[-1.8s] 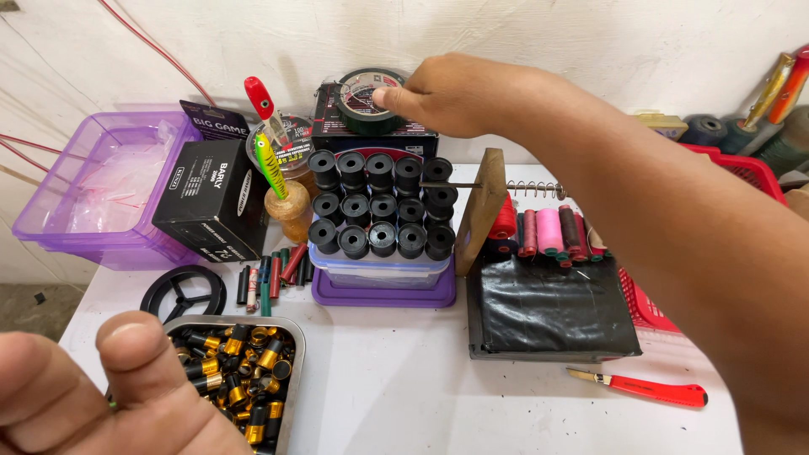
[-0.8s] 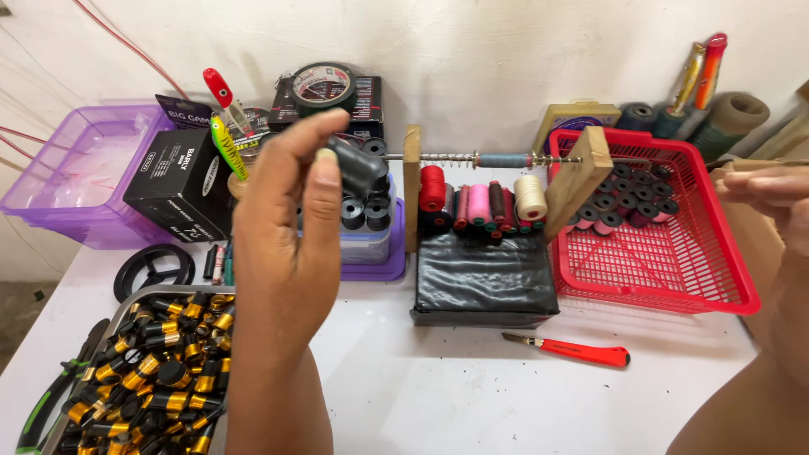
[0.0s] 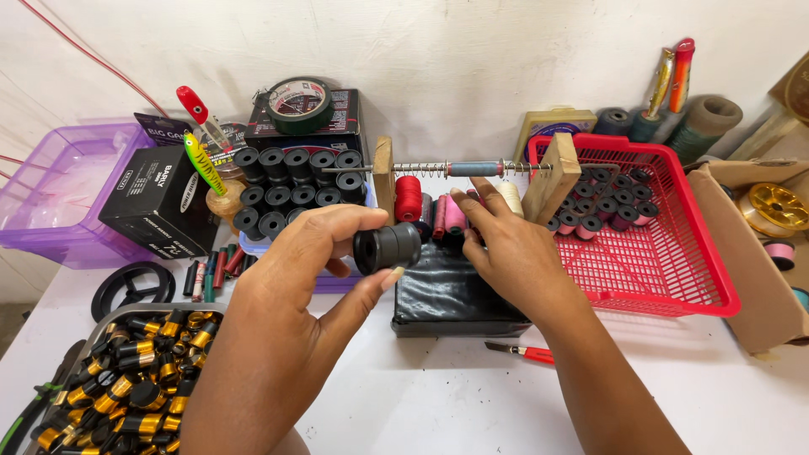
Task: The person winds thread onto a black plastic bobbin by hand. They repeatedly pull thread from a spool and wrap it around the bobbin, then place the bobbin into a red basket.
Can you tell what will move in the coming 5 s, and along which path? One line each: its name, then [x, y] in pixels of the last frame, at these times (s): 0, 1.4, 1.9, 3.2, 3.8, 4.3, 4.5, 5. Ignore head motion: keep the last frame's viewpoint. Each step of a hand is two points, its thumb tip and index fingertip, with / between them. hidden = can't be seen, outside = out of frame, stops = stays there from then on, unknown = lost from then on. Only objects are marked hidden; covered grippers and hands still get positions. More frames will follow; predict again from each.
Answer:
black plastic bobbin: [387, 248] [464, 289] [471, 306] [496, 359] [486, 364] [484, 364] [490, 359] [512, 336]
left hand: [389, 277]/[387, 223] [468, 303]/[457, 270] [472, 321]/[467, 295] [506, 368]/[500, 339] [499, 371]/[491, 350] [491, 362]/[490, 358] [490, 358]/[489, 351] [468, 334]/[472, 316]
right hand: [469, 232]/[457, 195] [506, 318]/[501, 304] [500, 327]/[494, 320] [510, 338]/[492, 339] [500, 346]/[497, 360] [500, 355]/[500, 363] [508, 344]/[495, 353] [539, 322]/[526, 325]

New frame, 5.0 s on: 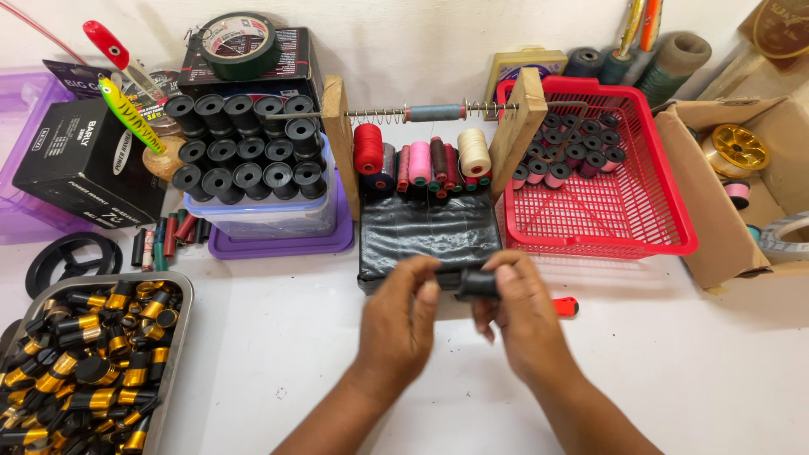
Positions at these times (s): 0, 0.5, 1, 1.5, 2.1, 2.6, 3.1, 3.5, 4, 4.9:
black plastic bobbin: [478, 284] [518, 244] [517, 246] [472, 263] [443, 283] [446, 283] [456, 279] [459, 279] [457, 281] [460, 294]
left hand: [431, 284]/[437, 267] [437, 275]/[428, 264] [427, 261]/[426, 261] [422, 277]/[426, 274] [439, 298]/[440, 296] [440, 298]/[442, 299] [448, 303]/[442, 296] [453, 306]/[452, 291] [443, 300]/[445, 298] [448, 308]/[447, 303]
right hand: [504, 269]/[491, 273] [539, 249]/[527, 234] [539, 250]/[525, 234] [482, 272]/[477, 255] [452, 300]/[457, 268] [452, 305]/[443, 286] [464, 299]/[459, 279] [467, 299]/[464, 277] [461, 303]/[456, 282] [453, 314]/[451, 291]

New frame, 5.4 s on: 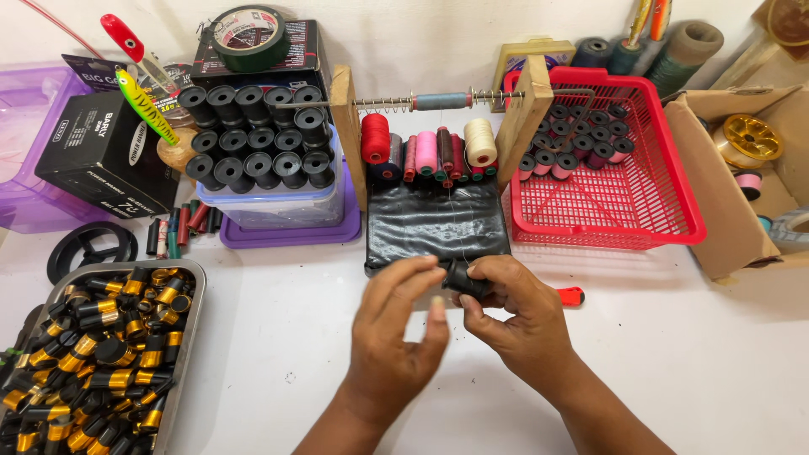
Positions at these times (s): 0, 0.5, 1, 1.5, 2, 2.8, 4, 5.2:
black plastic bobbin: [469, 281] [464, 299] [506, 278] [521, 251] [511, 274] [487, 295] [498, 280] [482, 303]
left hand: [436, 300]/[438, 271] [448, 202]/[466, 164] [456, 271]/[465, 263] [484, 321]/[483, 316] [491, 275]/[506, 282] [501, 250]/[489, 261] [488, 265]/[486, 265] [489, 261]/[486, 277]
right hand: [463, 302]/[471, 275] [459, 317]/[472, 295] [499, 302]/[516, 274] [522, 271]/[527, 247] [486, 296]/[487, 268] [492, 320]/[504, 292] [493, 294]/[490, 274] [497, 319]/[490, 292]

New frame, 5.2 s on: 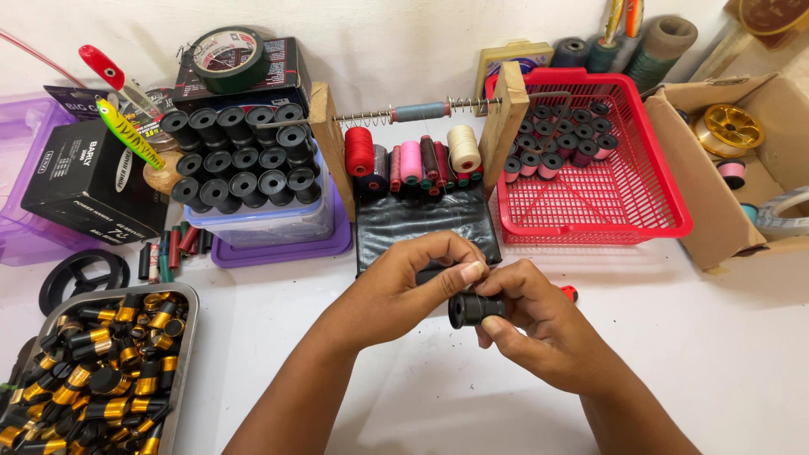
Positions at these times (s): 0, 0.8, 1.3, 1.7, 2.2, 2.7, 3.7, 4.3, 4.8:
black plastic bobbin: [475, 310] [517, 256] [489, 263] [528, 333] [531, 343] [536, 349] [539, 337] [554, 357] [513, 275]
left hand: [478, 268]/[477, 283] [499, 281]/[509, 264] [492, 268]/[496, 262] [539, 335]/[525, 333] [543, 341]/[537, 342] [550, 350]/[547, 351] [552, 354]/[537, 354] [566, 362]/[560, 364] [520, 293]/[519, 274]
right hand: [491, 325]/[483, 298] [524, 277]/[534, 250] [485, 290]/[508, 256] [570, 338]/[508, 311] [561, 366]/[518, 319] [568, 373]/[517, 321] [577, 357]/[528, 326] [597, 351]/[542, 349] [558, 290]/[532, 240]

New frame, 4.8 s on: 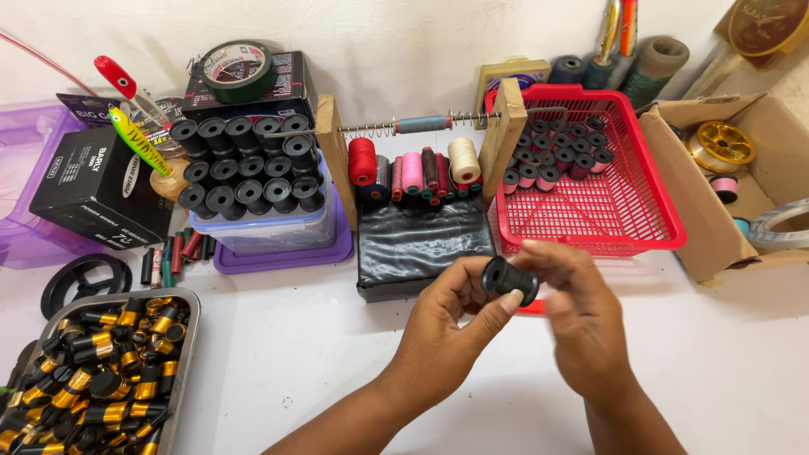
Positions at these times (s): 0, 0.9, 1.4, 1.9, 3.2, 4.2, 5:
black plastic bobbin: [509, 282] [528, 252] [478, 287] [469, 299] [573, 335] [488, 272] [472, 347]
left hand: [516, 299]/[515, 281] [483, 295]/[472, 298] [441, 264]/[427, 267] [433, 248]/[421, 252] [469, 295]/[462, 239] [441, 316]/[436, 323] [420, 232]/[421, 243]
right hand: [553, 297]/[528, 248] [546, 249]/[525, 238] [493, 293]/[489, 275] [482, 311]/[473, 286] [604, 356]/[601, 318] [498, 288]/[498, 264] [495, 365]/[487, 342]

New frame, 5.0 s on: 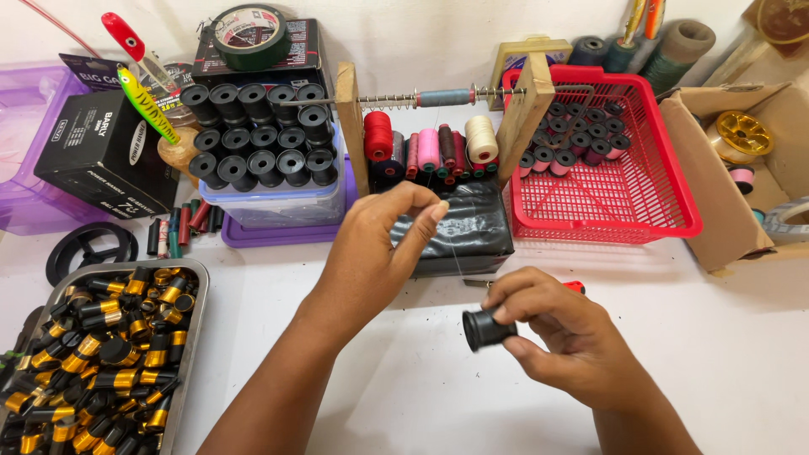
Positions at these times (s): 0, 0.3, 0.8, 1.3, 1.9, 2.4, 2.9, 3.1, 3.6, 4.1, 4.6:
black plastic bobbin: [488, 327] [594, 311] [595, 227] [540, 237] [481, 299] [618, 317] [607, 230] [584, 227] [518, 248] [467, 278] [465, 285]
left hand: [442, 209]/[440, 221] [464, 234]/[456, 245] [508, 336]/[500, 307] [492, 319]/[481, 321] [440, 220]/[441, 223] [461, 234]/[460, 245] [480, 322]/[472, 296] [486, 348]/[475, 330] [466, 341]/[459, 341] [441, 283]/[434, 285] [431, 273]/[420, 276]
right hand: [510, 346]/[504, 323] [639, 321]/[616, 291] [623, 237]/[619, 219] [556, 245]/[555, 229] [493, 315]/[489, 287] [656, 328]/[631, 290] [632, 239]/[629, 221] [607, 236]/[604, 218] [530, 254]/[531, 238] [477, 291]/[477, 270] [471, 297]/[469, 273]

